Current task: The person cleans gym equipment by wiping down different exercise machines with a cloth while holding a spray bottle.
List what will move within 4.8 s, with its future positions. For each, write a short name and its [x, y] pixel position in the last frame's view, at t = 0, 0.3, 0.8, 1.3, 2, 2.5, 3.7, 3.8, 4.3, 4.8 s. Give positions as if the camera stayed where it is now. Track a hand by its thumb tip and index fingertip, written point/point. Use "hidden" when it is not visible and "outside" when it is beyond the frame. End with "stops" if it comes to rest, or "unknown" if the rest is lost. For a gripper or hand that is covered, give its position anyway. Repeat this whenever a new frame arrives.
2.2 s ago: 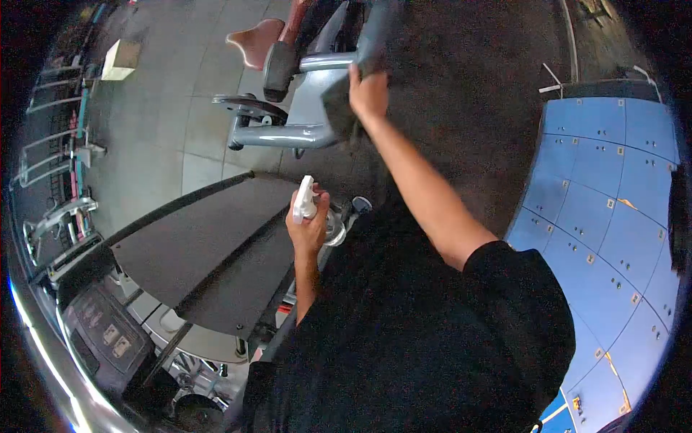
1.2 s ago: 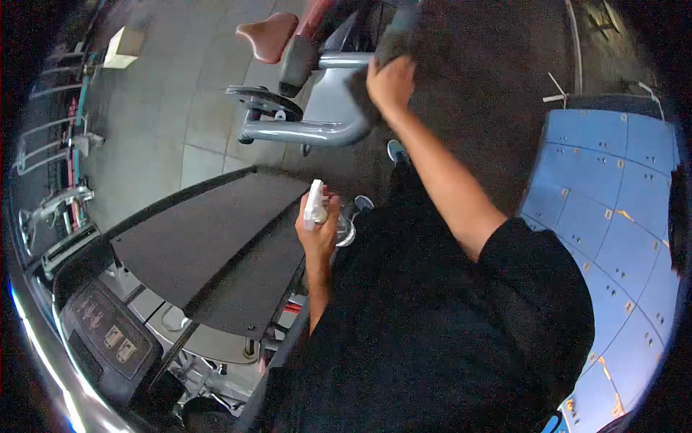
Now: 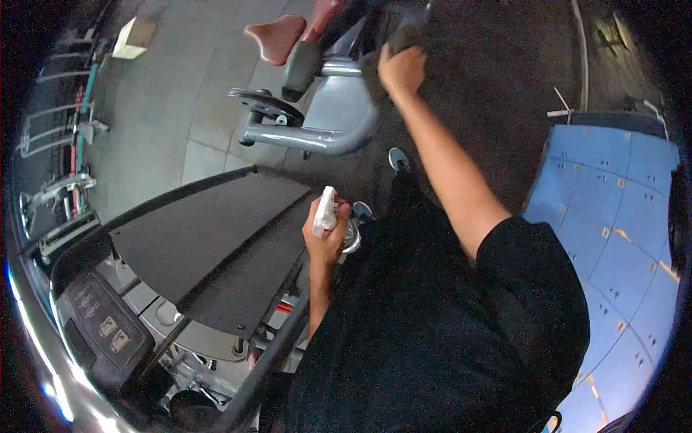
clear spray bottle with white trigger: [336, 225] [320, 230] [328, 189] [332, 227] [329, 193] [369, 208] [356, 210] [360, 207] [383, 211] [384, 262]
dark olive cleaning cloth: [388, 60] [353, 135] [403, 27] [376, 86] [390, 57] [372, 87] [336, 106] [343, 97] [339, 122] [380, 106]
left hand: [347, 206]/[335, 195] [329, 211]/[319, 202] [337, 170]/[326, 162] [343, 210]/[333, 199] [332, 171]/[320, 165] [370, 186]/[356, 181] [350, 186]/[336, 187] [352, 184]/[337, 184] [371, 189]/[355, 192] [371, 245]/[355, 247]
right hand: [387, 46]/[412, 52] [363, 108]/[387, 113] [422, 2]/[434, 7] [372, 70]/[405, 69] [401, 21]/[422, 38] [366, 110]/[367, 70] [319, 134]/[296, 113] [343, 136]/[323, 109] [318, 156]/[291, 128] [390, 139]/[368, 104]

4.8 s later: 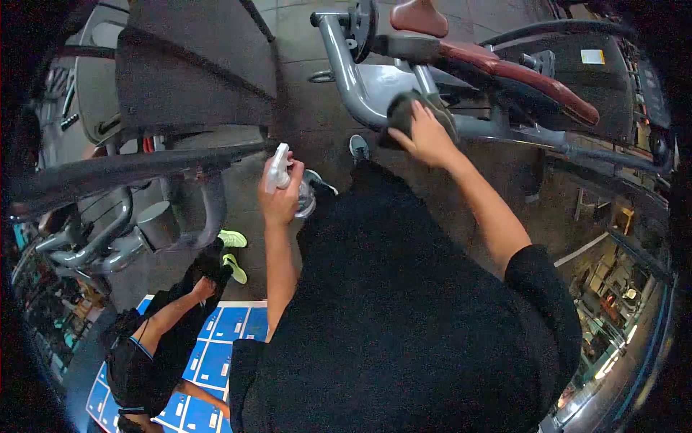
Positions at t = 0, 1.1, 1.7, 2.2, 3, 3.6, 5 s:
clear spray bottle with white trigger: [291, 185] [328, 137] [324, 139] [275, 198] [270, 209] [275, 194] [262, 212]
dark olive cleaning cloth: [416, 119] [417, 123] [406, 120] [363, 80] [369, 105] [351, 50] [343, 40]
left hand: [301, 165]/[289, 153] [344, 113]/[332, 101] [339, 114]/[328, 110] [280, 177]/[271, 172] [277, 190]/[269, 185] [281, 177]/[271, 165] [268, 193]/[260, 187]
right hand: [393, 138]/[411, 110] [406, 150]/[411, 111] [385, 139]/[392, 108] [342, 58]/[354, 50] [354, 112]/[359, 91] [331, 34]/[341, 27] [326, 25]/[333, 19]

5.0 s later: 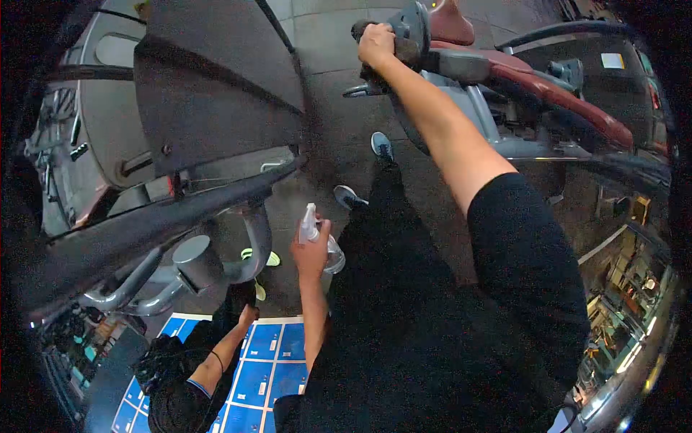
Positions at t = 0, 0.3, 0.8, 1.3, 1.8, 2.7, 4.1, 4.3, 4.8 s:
clear spray bottle with white trigger: [321, 241] [314, 231] [325, 208] [325, 238] [322, 229] [326, 230] [322, 223] [321, 237] [324, 266]
dark olive cleaning cloth: [387, 56] [429, 137] [403, 83] [393, 78] [426, 126] [456, 150] [455, 134] [409, 112] [385, 67]
left hand: [328, 223]/[317, 215] [324, 212]/[312, 201] [336, 189]/[326, 180] [334, 218]/[320, 207] [333, 210]/[320, 198] [338, 212]/[325, 199] [327, 201]/[314, 189] [322, 215]/[301, 202] [320, 247]/[306, 240]
right hand: [368, 41]/[375, 34] [406, 139]/[416, 120] [380, 58]/[388, 58] [372, 70]/[384, 53] [404, 109]/[411, 107] [438, 171]/[452, 135] [443, 161]/[431, 132] [387, 101]/[384, 73] [369, 54]/[373, 32]

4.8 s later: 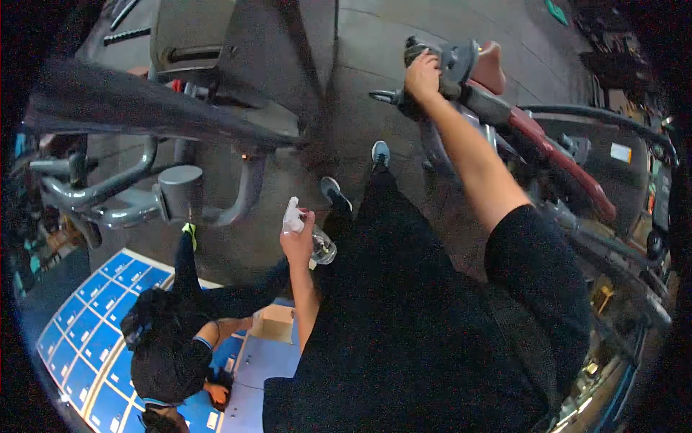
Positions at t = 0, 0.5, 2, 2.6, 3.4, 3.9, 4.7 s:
clear spray bottle with white trigger: [308, 234] [307, 189] [317, 163] [314, 160] [318, 143] [303, 167] [288, 185]
dark olive cleaning cloth: [424, 82] [454, 164] [415, 59] [420, 54] [419, 55] [419, 52] [440, 142]
left hand: [311, 214]/[299, 204] [320, 176]/[313, 157] [327, 144]/[314, 131] [323, 142]/[307, 128] [334, 125]/[323, 102] [320, 155]/[314, 130] [301, 168]/[290, 145]
right hand: [416, 66]/[427, 49] [433, 169]/[455, 146] [401, 34]/[416, 37] [400, 40]/[414, 38] [417, 67]/[432, 50] [407, 62]/[426, 48] [411, 159]/[440, 138]

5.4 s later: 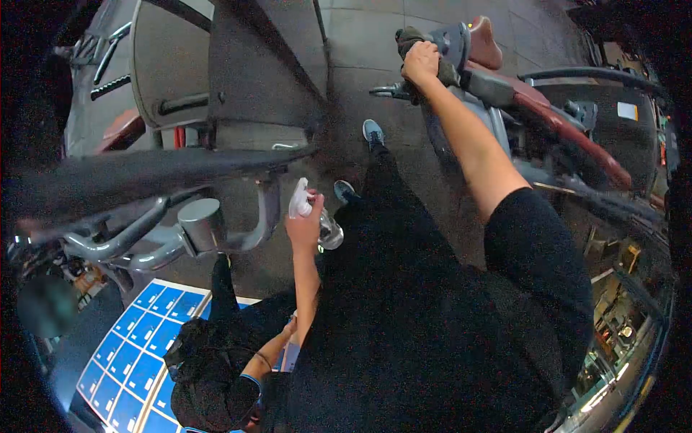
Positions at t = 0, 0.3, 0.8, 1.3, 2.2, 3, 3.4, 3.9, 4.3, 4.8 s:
clear spray bottle with white trigger: [316, 218] [312, 220] [328, 225] [372, 224] [370, 202] [351, 160] [342, 171] [338, 181] stops
dark olive cleaning cloth: [424, 61] [453, 150] [455, 138] [456, 153] [487, 157] [419, 118] [394, 106] [384, 85] [382, 85] [382, 79]
left hand: [321, 198]/[304, 183] [320, 203]/[308, 185] [339, 207]/[330, 194] [388, 210]/[376, 191] [380, 189]/[373, 182] [355, 151]/[352, 146] [346, 162]/[342, 156] [340, 172]/[336, 168] stops
right hand: [414, 57]/[424, 51] [447, 163]/[456, 147] [439, 129]/[445, 128] [452, 171]/[460, 145] [478, 176]/[487, 148] [514, 157]/[532, 165] [388, 107]/[395, 98] [365, 93]/[370, 86] [379, 83]/[378, 83] [369, 86]/[370, 84]

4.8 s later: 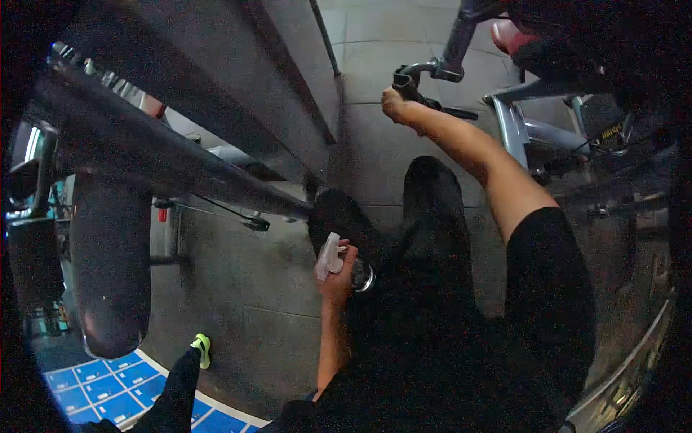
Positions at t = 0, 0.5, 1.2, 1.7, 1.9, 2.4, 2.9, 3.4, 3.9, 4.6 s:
clear spray bottle with white trigger: [347, 267] [344, 269] [351, 263] [347, 273] [346, 266] [351, 267] [355, 269] [366, 243] [473, 150] [490, 175]
dark olive cleaning cloth: [412, 91] [401, 76] [398, 86] [410, 145] [468, 151] [434, 111] [450, 112] [496, 186] [518, 243] [516, 260]
left hand: [353, 250]/[346, 243] [350, 251]/[344, 244] [359, 246]/[350, 236] [345, 252]/[339, 246] [349, 248]/[344, 244] [353, 249]/[348, 245] [354, 251]/[348, 245] [370, 226]/[363, 217] [492, 148]/[491, 137] [504, 171]/[498, 163]
right hand: [394, 104]/[395, 101] [395, 72]/[411, 65] [391, 97]/[391, 90] [413, 140]/[420, 136] [473, 148]/[482, 142] [406, 108]/[425, 100] [439, 114]/[447, 105] [514, 184]/[516, 174] [540, 252]/[534, 249] [532, 276]/[532, 273]

